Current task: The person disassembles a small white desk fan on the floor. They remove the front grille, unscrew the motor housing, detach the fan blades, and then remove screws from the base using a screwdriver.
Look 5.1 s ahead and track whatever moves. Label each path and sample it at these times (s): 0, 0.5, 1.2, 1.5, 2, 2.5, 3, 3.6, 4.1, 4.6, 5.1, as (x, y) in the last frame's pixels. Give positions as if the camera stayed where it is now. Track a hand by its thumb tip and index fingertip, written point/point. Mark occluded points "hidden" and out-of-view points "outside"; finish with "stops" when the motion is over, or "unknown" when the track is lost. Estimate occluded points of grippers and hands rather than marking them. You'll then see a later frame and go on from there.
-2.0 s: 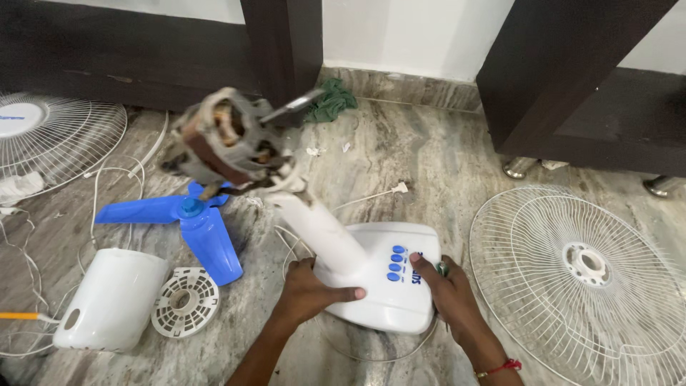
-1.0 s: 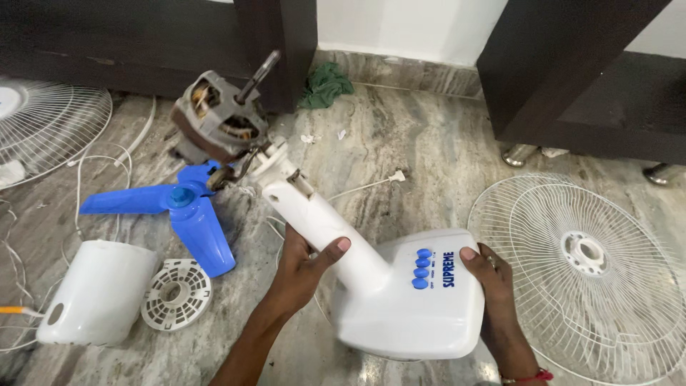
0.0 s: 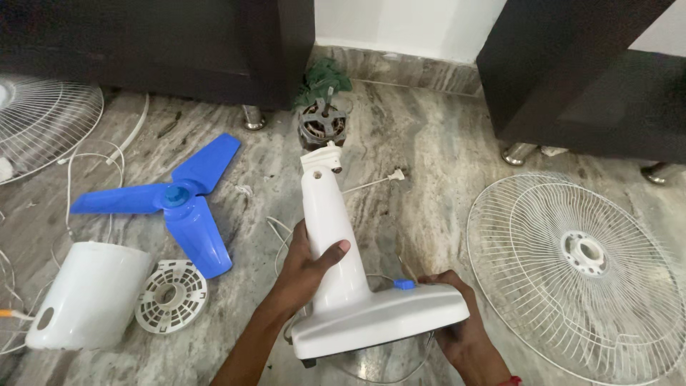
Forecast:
white desk fan body with motor: (341, 273) (342, 271) (356, 266) (372, 250) (376, 253) (393, 242) (399, 235) (403, 242) (413, 227) (440, 237) (458, 248)
green screwdriver: (409, 272) (434, 307) (501, 263) (491, 265) (467, 267) hidden hidden hidden (604, 301) (580, 300) (478, 336)
small black rubber foot: hidden hidden hidden (315, 265) (322, 270) (349, 255) (352, 246) (375, 250) (342, 210) (354, 212) (379, 225)
small metal screw: hidden hidden hidden hidden hidden hidden hidden hidden (342, 210) (354, 212) (379, 225)
left hand: (347, 244)/(319, 216) (343, 241)/(322, 216) (328, 245)/(309, 227) (314, 238)/(316, 228) (306, 261)/(321, 261) (337, 257)/(338, 273) (339, 247)/(358, 247) (359, 249)/(364, 254) (324, 220)/(347, 239) (334, 230)/(370, 238) (356, 242)/(387, 248)
right hand: (437, 280)/(428, 283) (435, 276)/(431, 292) (474, 251)/(472, 257) (468, 258)/(461, 255) (469, 273)/(458, 278) (519, 253)/(501, 278) (529, 234)/(506, 253) (583, 257)/(533, 253) outside/(603, 285) (611, 306)/(595, 272) (454, 338)/(471, 315)

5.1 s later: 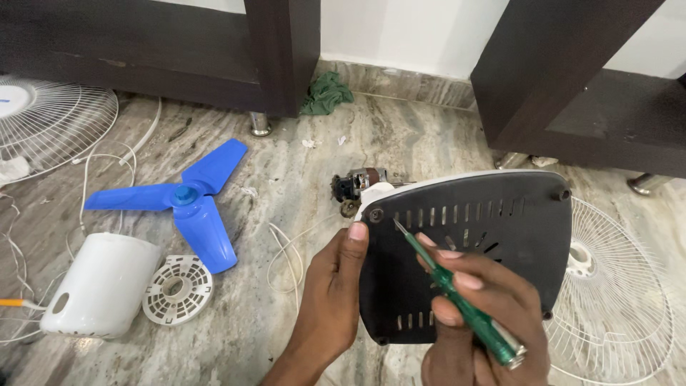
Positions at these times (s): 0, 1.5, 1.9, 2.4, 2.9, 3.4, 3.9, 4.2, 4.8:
white desk fan body with motor: (445, 234) (450, 238) (450, 241) (450, 241) (448, 243) (450, 244) (452, 250) (447, 247) (445, 246)
green screwdriver: (459, 295) (422, 287) (418, 289) (434, 279) (428, 289) (447, 284) (437, 311) (419, 294) (428, 301)
small black rubber foot: (376, 214) (381, 219) (383, 221) (390, 226) (385, 224) (392, 232) (404, 237) (389, 232) (382, 229)
small metal screw: (376, 214) (381, 219) (383, 221) (391, 228) (386, 226) (392, 233) (403, 237) (386, 232) (382, 230)
left hand: (356, 227)/(383, 237) (358, 230)/(381, 251) (363, 233)/(383, 257) (369, 236)/(381, 266) (366, 234)/(383, 256) (372, 239)/(381, 273) (380, 243)/(388, 276) (368, 240)/(382, 268) (363, 239)/(381, 259)
right hand: (439, 297)/(454, 279) (412, 298)/(412, 278) (405, 298)/(412, 265) (447, 287)/(464, 268) (460, 311)/(456, 293) (432, 310)/(472, 291) (446, 327)/(431, 288) (415, 308)/(420, 276) (442, 340)/(466, 315)

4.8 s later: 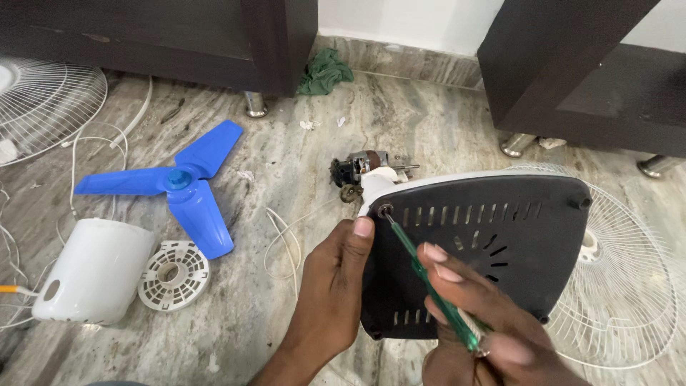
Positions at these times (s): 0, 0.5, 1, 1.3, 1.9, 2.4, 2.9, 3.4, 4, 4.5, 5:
white desk fan body with motor: (452, 228) (444, 220) (437, 216) (439, 219) (439, 226) stops
green screwdriver: (434, 287) (425, 260) (404, 250) (405, 257) (391, 281) (421, 279) (411, 270) (415, 277) (406, 272) (415, 278) (420, 272)
small black rubber foot: (385, 210) (369, 201) (361, 192) (370, 199) (375, 207) (384, 213) stops
small metal screw: (385, 211) (369, 205) (360, 197) (370, 206) (374, 211) (384, 215) stops
left hand: (365, 221)/(383, 242) (352, 213)/(374, 232) (343, 204)/(372, 224) (353, 211)/(371, 241) (357, 217)/(372, 244) (366, 221)/(378, 246) stops
right hand: (447, 328)/(475, 303) (423, 271)/(454, 253) (400, 273)/(421, 268) (392, 280)/(412, 285) (401, 308)/(414, 277) (434, 334)/(456, 321) (418, 286)/(427, 247) (442, 320)/(442, 289) (433, 336)/(424, 298) (415, 319)/(454, 301) (429, 312)/(431, 278)

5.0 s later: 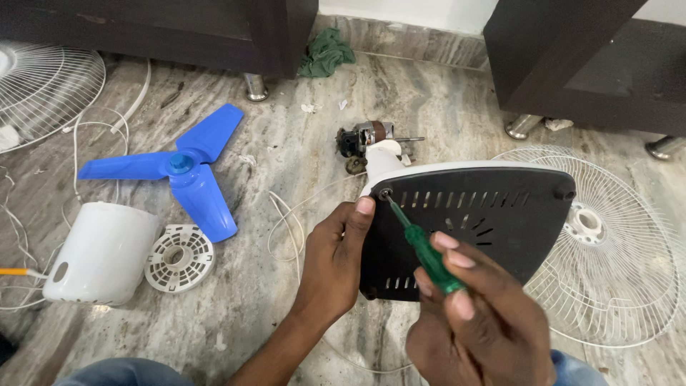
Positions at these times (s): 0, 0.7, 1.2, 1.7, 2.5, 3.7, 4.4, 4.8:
green screwdriver: (424, 250) (430, 249) (423, 254) (423, 250) (430, 255) (427, 254) (437, 255) (438, 257)
left hand: (366, 199)/(383, 222) (370, 204)/(383, 229) (368, 204)/(382, 236) (368, 205)/(383, 228) (369, 204)/(384, 230) (371, 207)/(383, 237) stops
right hand: (433, 291)/(436, 255) (406, 288)/(457, 276) (394, 273)/(433, 267) (402, 280)/(447, 279) (424, 273)/(473, 263) (413, 281)/(454, 277) (439, 274)/(497, 260) (446, 275)/(490, 269)

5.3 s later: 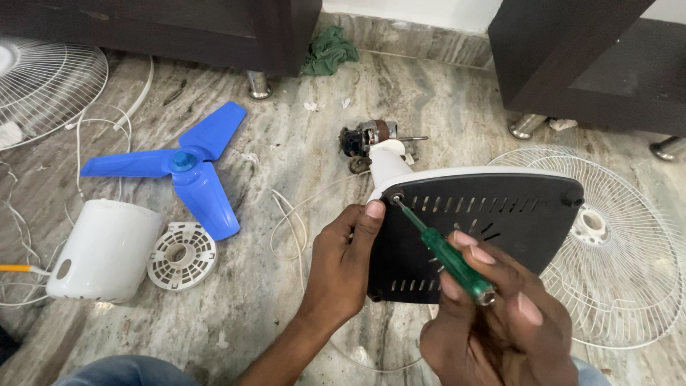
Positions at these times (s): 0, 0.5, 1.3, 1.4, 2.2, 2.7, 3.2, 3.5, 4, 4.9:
white desk fan body with motor: (450, 209) (451, 210) (451, 211) (451, 211) (441, 204) (426, 206) (417, 208) (416, 210) (411, 214) (403, 214)
green screwdriver: (446, 253) (446, 251) (443, 259) (443, 259) (462, 251) (436, 248) (449, 233) (449, 231) (470, 238) (497, 240)
small black rubber foot: (397, 198) (395, 199) (401, 202) (400, 203) (403, 206) (405, 207) (407, 213) (409, 217) (430, 208) (438, 211)
left hand: (377, 204)/(389, 236) (375, 205)/(389, 232) (378, 205)/(390, 239) (379, 205)/(391, 238) (382, 209)/(389, 240) (381, 210)/(391, 233) (388, 215)/(390, 238) (386, 216)/(383, 238) (381, 212)/(381, 238) (383, 229)/(375, 221)
right hand: (443, 282)/(495, 274) (451, 265)/(487, 252) (424, 293)/(474, 295) (435, 285)/(484, 280) (436, 243)/(444, 233) (406, 226)/(418, 215) (403, 225)/(419, 215) (403, 226)/(418, 214) (433, 217)/(444, 212) (444, 226)/(456, 213)

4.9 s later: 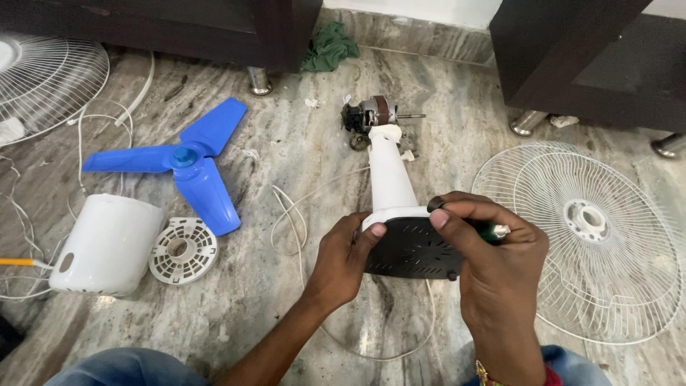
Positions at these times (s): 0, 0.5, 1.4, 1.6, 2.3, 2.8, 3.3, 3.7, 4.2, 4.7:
green screwdriver: (493, 232) (482, 254) (468, 282) (457, 269) (428, 264) (412, 264) (426, 251) (421, 251) (406, 257) (399, 258)
small black rubber foot: (435, 204) (428, 215) (405, 236) (391, 238) (368, 239) (350, 243) (186, 228) hidden hidden hidden
small metal screw: hidden (424, 218) hidden hidden (369, 240) (358, 249) hidden hidden hidden hidden
left hand: (381, 223)/(374, 216) (391, 229)/(389, 194) (395, 255)/(398, 229) (385, 253)/(386, 230) (354, 239)/(363, 228) (341, 240)/(350, 232) (178, 228)/(186, 226) (178, 256)/(184, 257) (194, 284)/(191, 267) (238, 267)/(239, 264)
right hand: (441, 218)/(453, 205) (425, 223)/(450, 207) (407, 241)/(451, 215) (403, 240)/(431, 212) (374, 251)/(378, 227) (366, 247)/(373, 232) (381, 221)/(389, 212) (377, 224)/(386, 214) (364, 230)/(371, 221) (357, 236)/(364, 227)

